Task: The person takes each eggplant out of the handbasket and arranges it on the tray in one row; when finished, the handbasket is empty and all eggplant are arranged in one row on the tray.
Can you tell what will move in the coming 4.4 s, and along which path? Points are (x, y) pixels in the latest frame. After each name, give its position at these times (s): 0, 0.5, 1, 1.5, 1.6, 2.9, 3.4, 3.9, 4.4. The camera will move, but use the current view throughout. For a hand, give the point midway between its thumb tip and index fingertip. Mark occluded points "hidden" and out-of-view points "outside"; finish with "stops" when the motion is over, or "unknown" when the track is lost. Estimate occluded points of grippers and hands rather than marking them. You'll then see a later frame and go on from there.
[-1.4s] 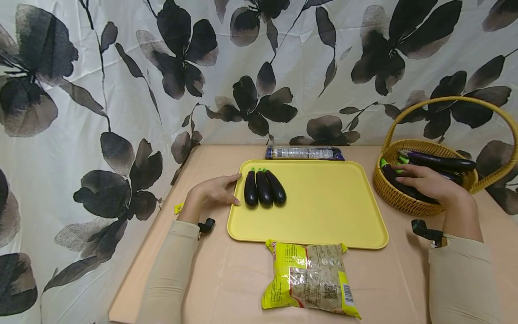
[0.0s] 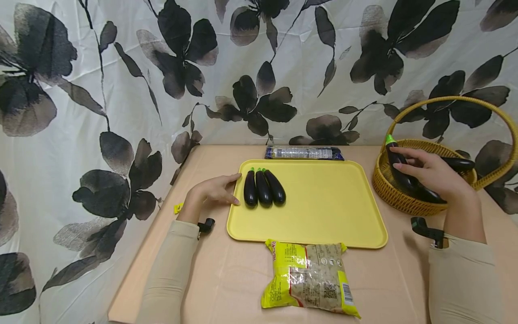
dark purple eggplant: (400, 166) (380, 165) (357, 166) (334, 176) (328, 178) (299, 186) (295, 186) (291, 185) (289, 185)
right hand: (392, 157) (372, 156) (350, 159) (326, 170) (320, 172) (289, 182) (283, 182) (281, 180) (284, 173)

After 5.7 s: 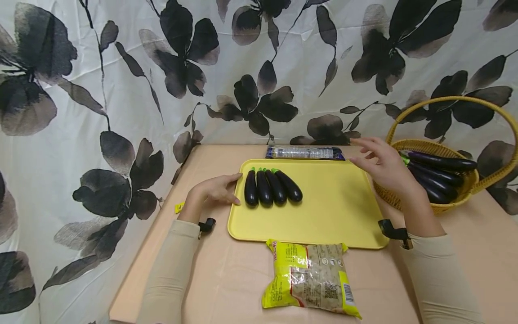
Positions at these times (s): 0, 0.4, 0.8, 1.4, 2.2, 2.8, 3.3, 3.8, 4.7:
dark purple eggplant: (428, 192) (428, 192) (428, 192) (428, 192) (414, 186) (413, 186) (412, 177) (409, 169) (359, 163)
right hand: (351, 149) (383, 146) (394, 153) (404, 164) (409, 177) (405, 177) (403, 165) (398, 156) (351, 155)

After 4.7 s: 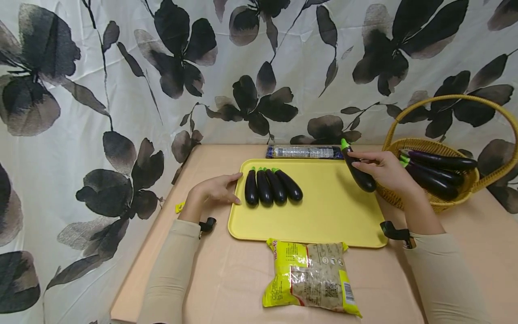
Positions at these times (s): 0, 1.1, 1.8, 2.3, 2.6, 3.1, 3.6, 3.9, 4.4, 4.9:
dark purple eggplant: (359, 168) (324, 178) (312, 186) (308, 186) stops
right hand: (351, 158) (317, 168) (302, 177) (301, 176) (298, 176) (296, 176) (303, 168) (315, 164) (343, 153) (360, 151)

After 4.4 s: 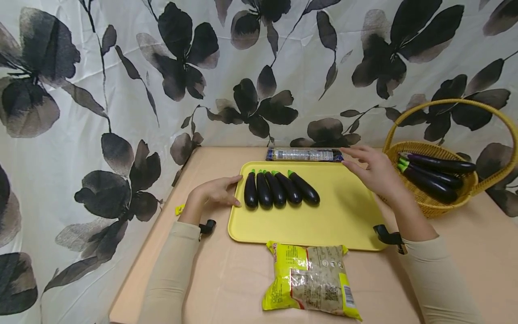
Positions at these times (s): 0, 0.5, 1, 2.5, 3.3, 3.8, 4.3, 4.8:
dark purple eggplant: (430, 185) (430, 185) (430, 185) (430, 185) (417, 187) (415, 183) (411, 172) (405, 169)
right hand: (343, 155) (359, 153) (382, 151) (416, 172) (412, 180) (409, 175) (408, 161) (401, 160)

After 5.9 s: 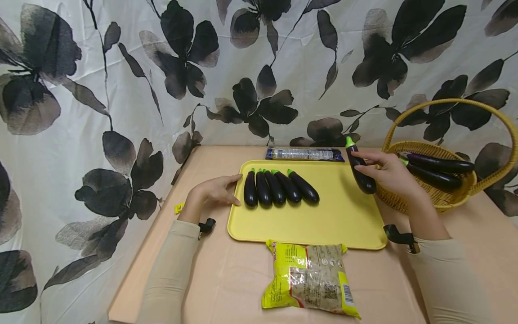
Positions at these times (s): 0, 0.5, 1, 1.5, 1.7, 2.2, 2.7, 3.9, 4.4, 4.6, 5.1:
dark purple eggplant: (360, 168) (345, 172) (336, 179) (331, 184) (327, 185) (324, 187) stops
right hand: (354, 160) (339, 165) (329, 171) (322, 175) (319, 177) (314, 179) (313, 179) (315, 175) (332, 159) (341, 155) (365, 150)

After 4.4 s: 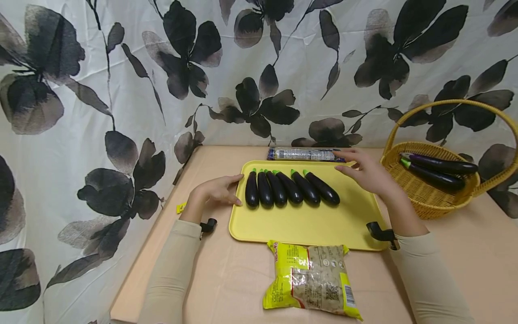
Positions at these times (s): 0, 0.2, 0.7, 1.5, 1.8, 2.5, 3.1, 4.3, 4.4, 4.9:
dark purple eggplant: (435, 177) (435, 177) (435, 177) (435, 177) (428, 172) (423, 181) (422, 190) (408, 172) (405, 170) (383, 167)
right hand: (334, 159) (344, 155) (367, 150) (413, 163) (419, 168) (421, 175) (405, 179) (393, 160) (391, 158) (374, 155)

